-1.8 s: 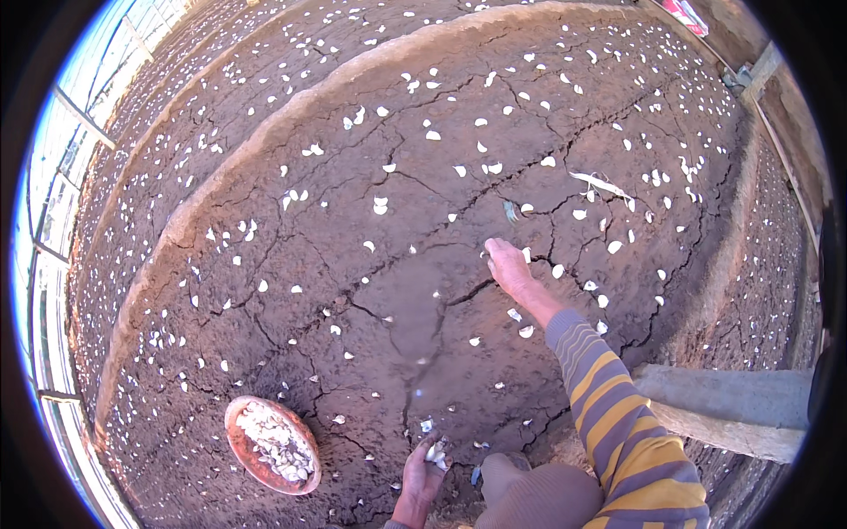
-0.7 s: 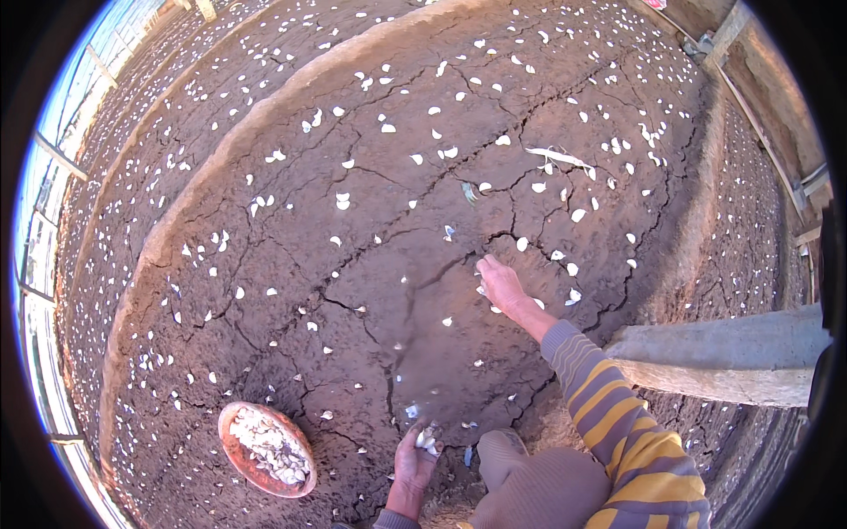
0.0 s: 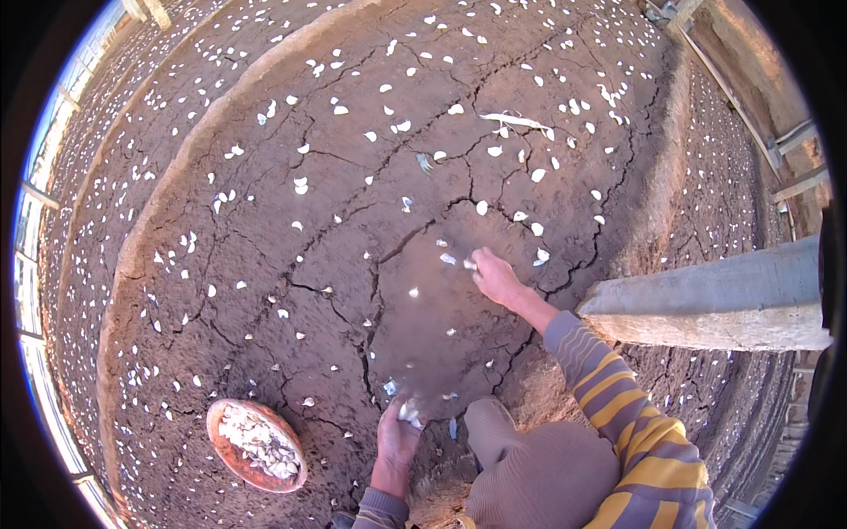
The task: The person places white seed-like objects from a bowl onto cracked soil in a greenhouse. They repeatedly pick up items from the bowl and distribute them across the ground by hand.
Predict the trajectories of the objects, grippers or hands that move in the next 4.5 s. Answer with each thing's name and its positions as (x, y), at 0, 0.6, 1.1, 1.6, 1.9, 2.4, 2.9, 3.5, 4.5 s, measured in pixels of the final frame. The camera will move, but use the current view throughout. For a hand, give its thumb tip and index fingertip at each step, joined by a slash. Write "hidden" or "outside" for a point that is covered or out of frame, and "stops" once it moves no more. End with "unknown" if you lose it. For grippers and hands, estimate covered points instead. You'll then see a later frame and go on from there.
white garlic clove: (468, 264) (522, 312) stops
white garlic clove: (504, 264) (504, 264) (504, 264) (504, 264) (504, 264) (510, 258) (556, 269) (560, 268) hidden
right hand: (478, 272)/(479, 267) (530, 315)/(528, 310) (509, 292)/(512, 283) (497, 286)/(498, 275) (489, 288)/(487, 282) (515, 264)/(517, 254) (560, 272)/(562, 263) stops

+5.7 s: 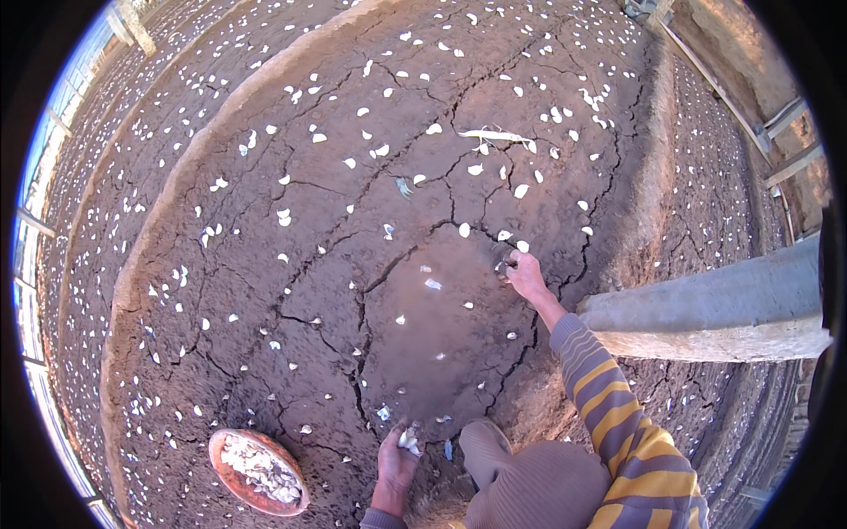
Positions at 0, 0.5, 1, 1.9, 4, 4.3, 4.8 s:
handful of garlic cloves: (409, 440) (408, 442) (409, 441) (397, 465) (407, 450) (383, 460) hidden
left hand: (399, 425)/(406, 418) (396, 428)/(404, 421) (396, 430)/(404, 422) (388, 454)/(396, 452) (393, 441)/(401, 434) (364, 450)/(374, 445) (266, 487)/(266, 481)
right hand: (505, 267)/(505, 263) (478, 242)/(480, 229) (437, 203)/(438, 195) (395, 172)/(392, 171) (479, 218)/(478, 212) (466, 228)/(465, 220) (464, 227)/(462, 218)

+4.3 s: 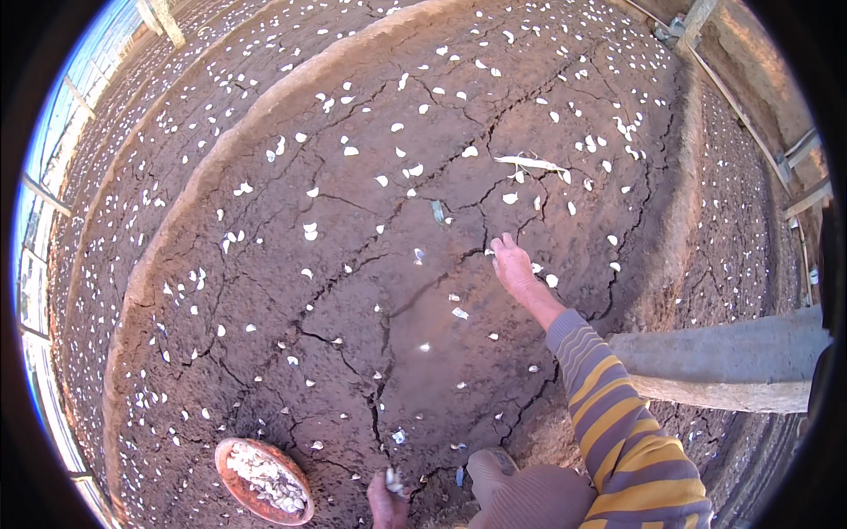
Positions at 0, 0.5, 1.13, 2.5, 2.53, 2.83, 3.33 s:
orange bowl of garlic cloves: (263, 481) (263, 481) (265, 480) (439, 305) stops
clump of brown mud: hidden hidden hidden (553, 351) (549, 354) (532, 427) (404, 503)
left hand: (376, 471)/(387, 467) (269, 494)/(270, 488) (322, 509)/(311, 500) outside/(445, 526) outside outside/(457, 526) outside/(457, 522)
right hand: (498, 257)/(498, 249) (496, 255)/(495, 246) (493, 259)/(488, 255) (546, 361)/(539, 351) (540, 361)/(533, 352) (533, 436)/(527, 426) (411, 522)/(400, 497)

